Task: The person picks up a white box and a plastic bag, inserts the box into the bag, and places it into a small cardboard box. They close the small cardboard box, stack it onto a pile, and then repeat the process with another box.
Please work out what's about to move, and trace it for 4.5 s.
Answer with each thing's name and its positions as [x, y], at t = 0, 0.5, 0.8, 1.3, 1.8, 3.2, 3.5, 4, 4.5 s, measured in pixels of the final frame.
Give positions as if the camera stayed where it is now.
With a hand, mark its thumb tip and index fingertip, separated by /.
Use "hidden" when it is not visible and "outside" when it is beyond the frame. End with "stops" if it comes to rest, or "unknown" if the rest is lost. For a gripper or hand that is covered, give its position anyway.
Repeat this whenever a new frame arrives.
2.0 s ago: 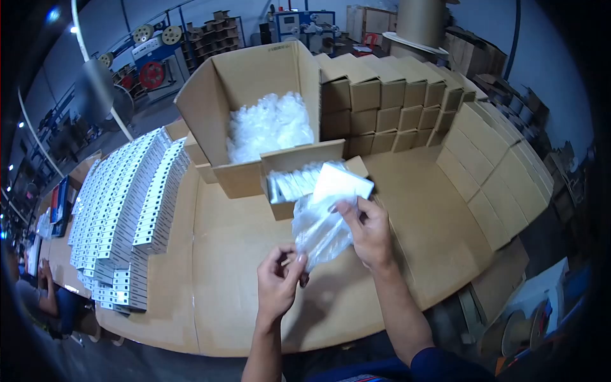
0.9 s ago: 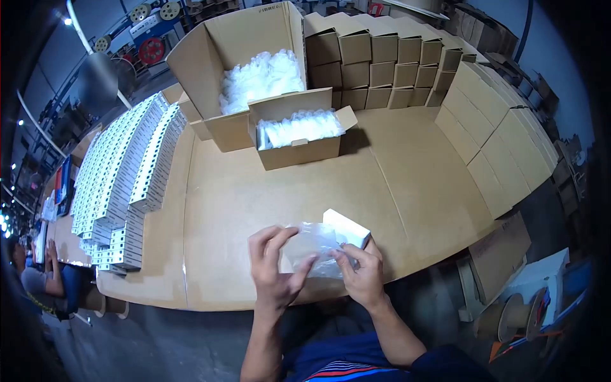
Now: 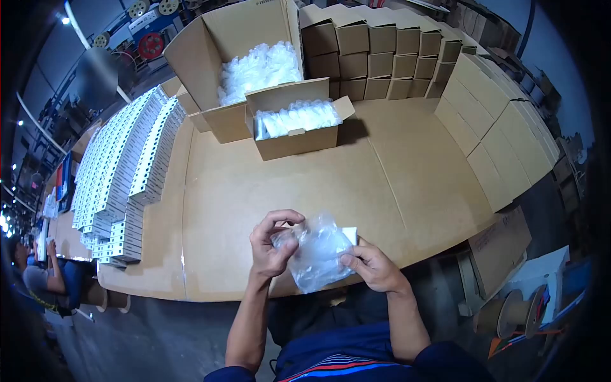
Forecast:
white square box with logo: [339, 245] [348, 231] [348, 222] [369, 215] [376, 211] [321, 223] [334, 224] [317, 230] [314, 236]
clear plastic bag: [318, 254] [311, 234] [318, 250] [332, 234] [331, 259] [332, 268] [329, 267] [324, 267] [319, 257]
left hand: [298, 239]/[294, 216] [295, 246]/[285, 215] [322, 255]/[304, 234] [315, 268]/[297, 237] [337, 265]/[321, 246] [338, 273]/[325, 245] [337, 271]/[324, 243] [299, 248]/[310, 242] [287, 246]/[294, 225]
right hand: [340, 259]/[338, 263] [340, 247]/[343, 247] [340, 244]/[343, 241] [357, 232]/[356, 232] [381, 219]/[384, 197] [344, 223]/[339, 218] [355, 223]/[350, 219] [347, 225]/[340, 208] [342, 232]/[338, 227]

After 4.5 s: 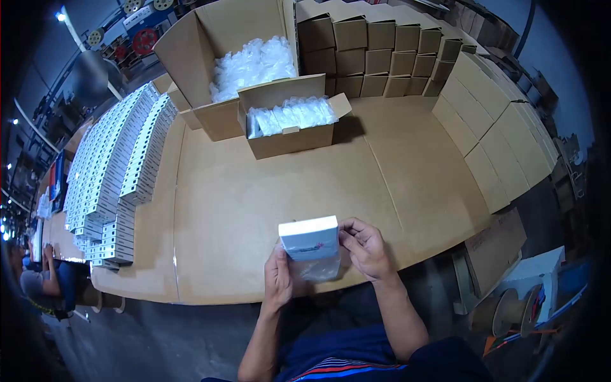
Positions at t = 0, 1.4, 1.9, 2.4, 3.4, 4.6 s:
white square box with logo: [309, 240] [307, 246] [311, 247] [291, 238] [246, 113] [266, 139]
clear plastic bag: [314, 262] [302, 241] [305, 247] [288, 242] [245, 108] [267, 136]
small brown cardboard box: [291, 126] [291, 126] [291, 126] [291, 126] [291, 126] [300, 137]
left hand: [281, 250]/[289, 228] [282, 235]/[293, 237] [298, 249]/[294, 230] [283, 240]/[283, 230] [271, 143]/[247, 118] [281, 153]/[260, 128]
right hand: [338, 235]/[333, 231] [319, 256]/[314, 240] [323, 254]/[322, 239] [313, 243]/[309, 231] [250, 121]/[252, 106] [325, 153]/[328, 126]

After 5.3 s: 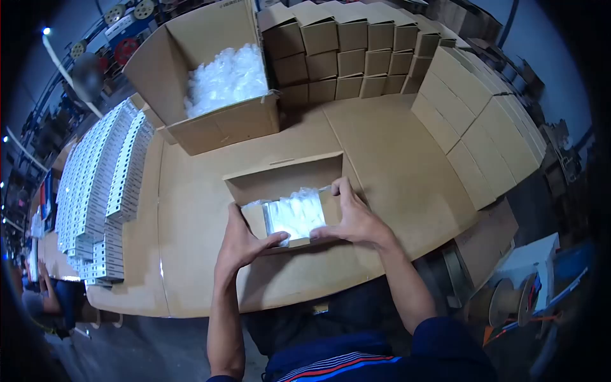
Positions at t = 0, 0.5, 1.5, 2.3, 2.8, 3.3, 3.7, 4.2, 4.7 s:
small brown cardboard box: [293, 215] [291, 208] [290, 202] [287, 201] [286, 202] [286, 200] [285, 201] [304, 188] [404, 141]
left hand: [287, 235]/[250, 206] [285, 222]/[236, 197] [272, 233]/[273, 213] [276, 229]/[279, 214] [285, 235]/[280, 229] [280, 228]/[277, 232] [282, 225]/[255, 210] [281, 204]/[248, 183] [380, 137]/[368, 115]
right hand: [311, 238]/[333, 191] [306, 214]/[331, 169] [302, 233]/[309, 225] [323, 228]/[317, 218] [301, 225]/[302, 221] [302, 221]/[309, 226] [303, 224]/[322, 200] [323, 208]/[350, 171] [422, 177]/[429, 176]

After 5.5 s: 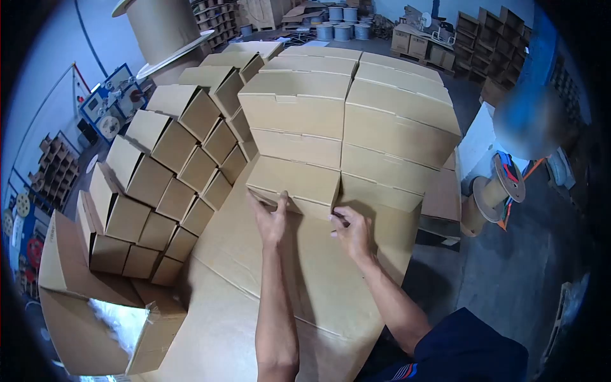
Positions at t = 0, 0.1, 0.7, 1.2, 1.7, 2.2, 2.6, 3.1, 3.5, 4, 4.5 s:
small brown cardboard box: [93, 218] [93, 218] [93, 218] [90, 224] [91, 274] outside outside outside outside [175, 347] [175, 347]
left hand: [284, 193]/[248, 189] [286, 194]/[252, 188] [138, 229]/[111, 221] [107, 215]/[91, 217] [109, 282]/[85, 277] outside outside outside outside [151, 381]/[151, 363] outside
right hand: [331, 216]/[334, 209] [332, 218]/[334, 212] [253, 277]/[249, 261] [137, 234]/[105, 212] [143, 225]/[108, 208] [274, 376]/[217, 336] outside/[250, 361] outside [257, 381]/[233, 368] [179, 312]/[166, 302] [174, 324]/[164, 303]

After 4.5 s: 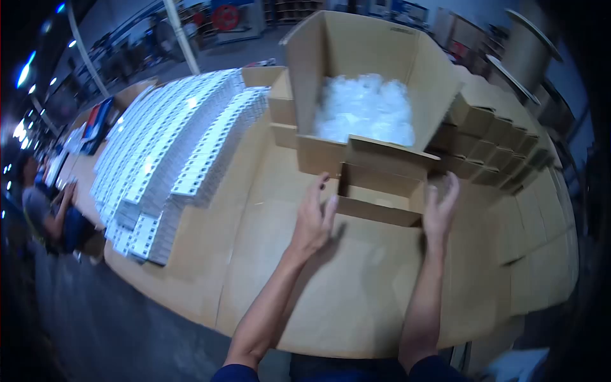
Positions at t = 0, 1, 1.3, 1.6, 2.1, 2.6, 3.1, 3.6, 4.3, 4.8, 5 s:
white square box with logo: hidden [184, 208] [194, 213] [287, 197] [420, 116] [449, 123] [431, 293] [416, 323] [421, 313] [421, 314] [451, 308]
clear plastic bag: hidden hidden hidden hidden hidden [400, 125] [399, 293] [391, 343] [390, 317] [386, 318] [386, 323]
left hand: [336, 198]/[325, 176] [186, 219]/[184, 206] [199, 231]/[195, 221] [281, 239]/[276, 221] [347, 119]/[338, 118] [392, 105]/[385, 98] [394, 302]/[392, 291] [393, 319]/[386, 320] [391, 323]/[385, 311] [384, 331]/[378, 315] [387, 334]/[381, 320]
right hand: [435, 187]/[451, 174] [210, 199]/[199, 184] [214, 206]/[210, 177] [294, 202]/[282, 195] [414, 130]/[406, 116] [422, 142]/[433, 118] [417, 304]/[416, 304] [407, 336]/[407, 335] [404, 328]/[407, 324] [411, 328]/[411, 321] [448, 322]/[449, 320]

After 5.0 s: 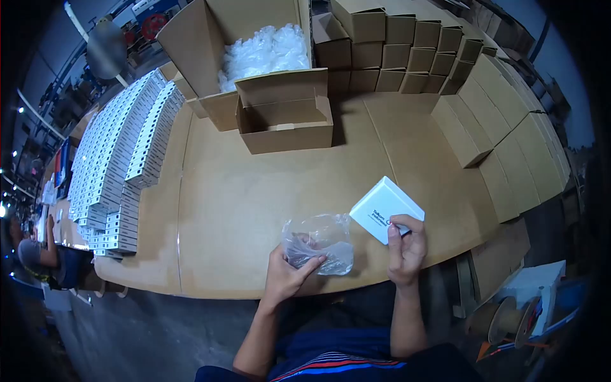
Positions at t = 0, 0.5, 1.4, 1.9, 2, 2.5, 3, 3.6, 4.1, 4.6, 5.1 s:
white square box with logo: [386, 211] [329, 227] [306, 228] [309, 228] [311, 229] [317, 244] [328, 243] [320, 241] [325, 240] [301, 239] [268, 100]
clear plastic bag: [318, 244] [316, 255] [313, 256] [313, 254] [312, 253] [312, 241] [322, 240] [314, 236] [321, 238] [291, 241] [263, 91]
left hand: [323, 257]/[313, 243] [325, 259]/[312, 237] [284, 238]/[297, 231] [281, 239]/[294, 227] [281, 241]/[296, 229] [279, 242]/[283, 215] [306, 236]/[315, 232] [287, 229]/[295, 231] [311, 251]/[308, 226] [300, 246]/[290, 223] [256, 146]/[244, 127]
right hand: [389, 230]/[387, 225] [332, 245]/[332, 229] [333, 238]/[337, 222] [337, 227]/[335, 223] [341, 226]/[339, 221] [344, 222]/[342, 220] [351, 222]/[362, 223] [332, 253]/[330, 232] [334, 248]/[333, 231] [330, 248]/[326, 235] [280, 116]/[283, 103]

